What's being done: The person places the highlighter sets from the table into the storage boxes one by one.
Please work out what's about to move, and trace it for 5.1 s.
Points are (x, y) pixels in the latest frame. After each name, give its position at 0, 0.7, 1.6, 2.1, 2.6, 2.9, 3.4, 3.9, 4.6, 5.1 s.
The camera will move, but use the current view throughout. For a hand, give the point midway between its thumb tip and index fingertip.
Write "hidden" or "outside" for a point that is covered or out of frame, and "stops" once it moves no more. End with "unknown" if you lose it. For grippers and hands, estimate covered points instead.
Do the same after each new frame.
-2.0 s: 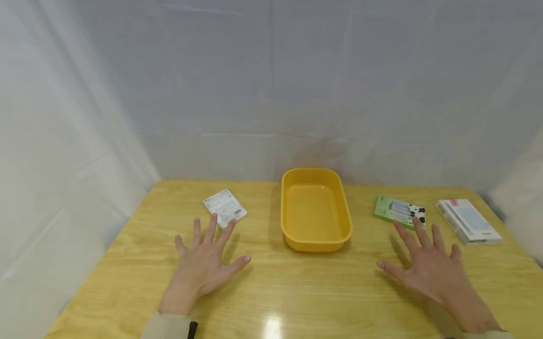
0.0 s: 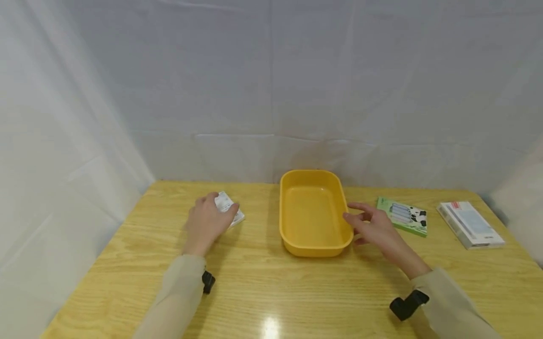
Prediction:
small white highlighter pack with barcode: (223, 209) (222, 209) (216, 218) (215, 218) (220, 212) (223, 209) (228, 204) (236, 201) (249, 196) (263, 196)
left hand: (222, 197) (224, 199) (220, 212) (219, 213) (225, 211) (228, 208) (233, 206) (239, 205) (252, 202) (266, 203)

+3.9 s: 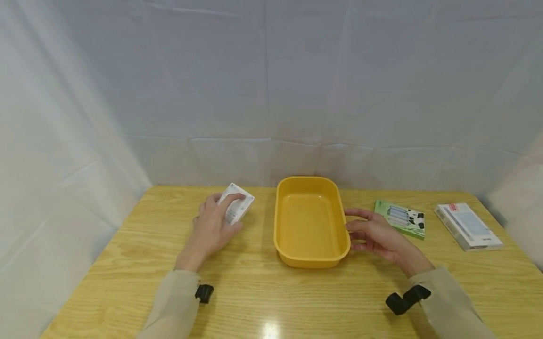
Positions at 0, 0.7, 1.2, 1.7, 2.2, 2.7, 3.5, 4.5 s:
small white highlighter pack with barcode: (232, 204) (246, 199) (260, 199) (275, 199) (289, 201) (304, 205) (317, 219) (315, 229)
left hand: (236, 208) (249, 205) (263, 206) (275, 209) (287, 211) (302, 215) (314, 228) (316, 236)

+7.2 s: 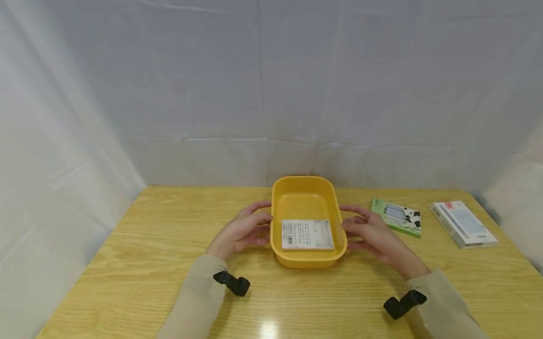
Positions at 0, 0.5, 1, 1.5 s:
right hand: (332, 213) (330, 214) (333, 215) (349, 215)

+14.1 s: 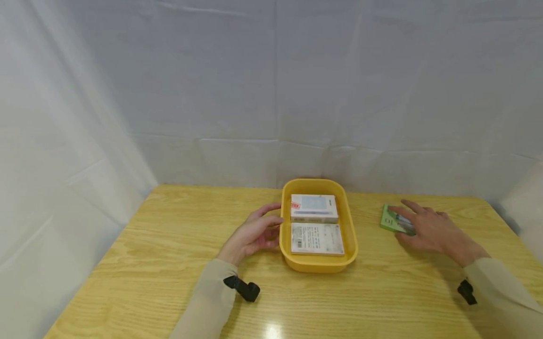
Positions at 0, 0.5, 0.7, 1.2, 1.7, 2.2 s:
green cow-print highlighter pack: (406, 223) (405, 225) (405, 225) (404, 225) (395, 220) (388, 216)

